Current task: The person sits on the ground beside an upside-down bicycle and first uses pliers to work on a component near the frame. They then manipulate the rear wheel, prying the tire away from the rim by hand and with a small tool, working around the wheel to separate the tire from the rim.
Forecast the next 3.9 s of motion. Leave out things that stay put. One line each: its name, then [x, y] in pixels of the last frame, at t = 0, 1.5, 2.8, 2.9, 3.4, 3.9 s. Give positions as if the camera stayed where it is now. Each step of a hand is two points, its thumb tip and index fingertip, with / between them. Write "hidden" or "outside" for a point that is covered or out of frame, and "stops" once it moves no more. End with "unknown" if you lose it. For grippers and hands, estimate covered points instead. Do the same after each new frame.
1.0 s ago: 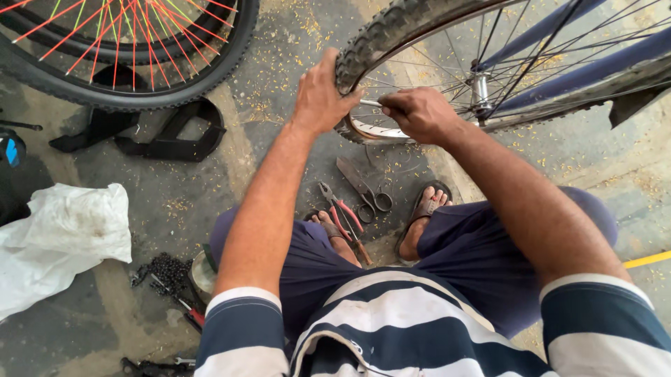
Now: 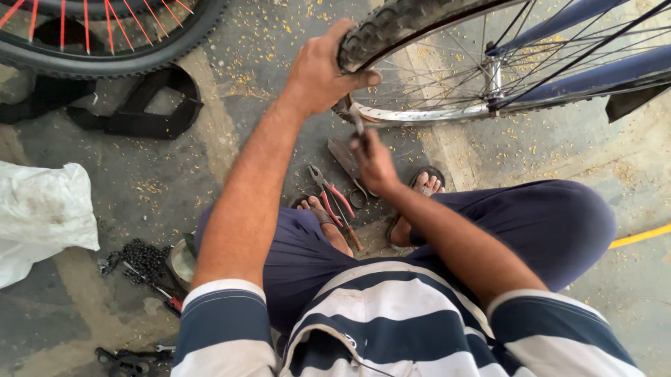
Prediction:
bicycle wheel with worn knobby tire: [472, 52] [465, 62] [481, 49] [482, 48] [485, 43] [484, 41]
small metal tire lever: [359, 126] [336, 139] [376, 115] [375, 113] [371, 111] [369, 115]
left hand: [377, 82]/[356, 35] [369, 82]/[351, 78] [362, 110]/[366, 90] [362, 110]/[364, 92] [356, 109]/[354, 92] [358, 108]/[353, 93]
right hand: [354, 135]/[356, 135] [316, 128]/[315, 134] [350, 129]/[351, 102] [350, 130]/[350, 109] [351, 128]/[351, 115] [353, 126]/[357, 111]

